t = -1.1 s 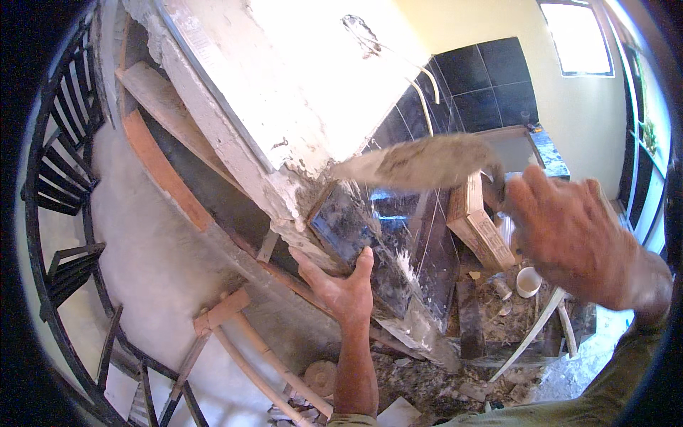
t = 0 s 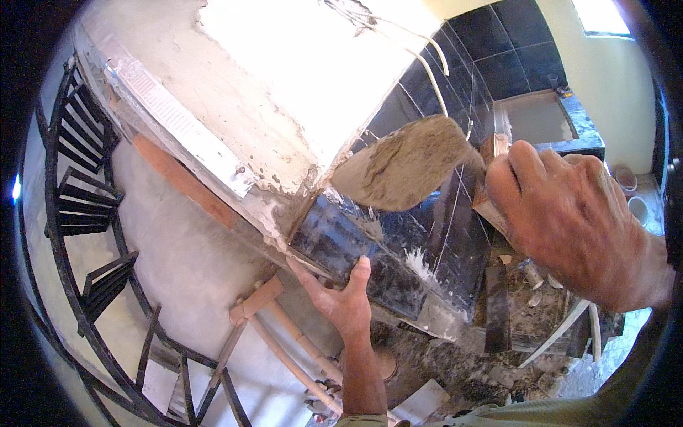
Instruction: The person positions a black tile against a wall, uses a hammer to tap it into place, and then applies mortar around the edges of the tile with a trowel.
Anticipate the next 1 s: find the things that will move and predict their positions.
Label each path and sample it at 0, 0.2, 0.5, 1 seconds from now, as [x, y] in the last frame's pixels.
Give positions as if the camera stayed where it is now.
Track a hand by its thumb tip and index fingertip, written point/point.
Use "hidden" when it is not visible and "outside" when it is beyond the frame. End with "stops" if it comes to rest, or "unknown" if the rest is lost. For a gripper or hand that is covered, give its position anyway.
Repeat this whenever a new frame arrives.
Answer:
mortar-covered pointed trowel: [414, 163] [414, 156] [393, 195] [442, 121]
right hand: [524, 198]/[521, 178] [523, 192]/[520, 177] [516, 226]/[508, 210] [533, 156]/[524, 140]

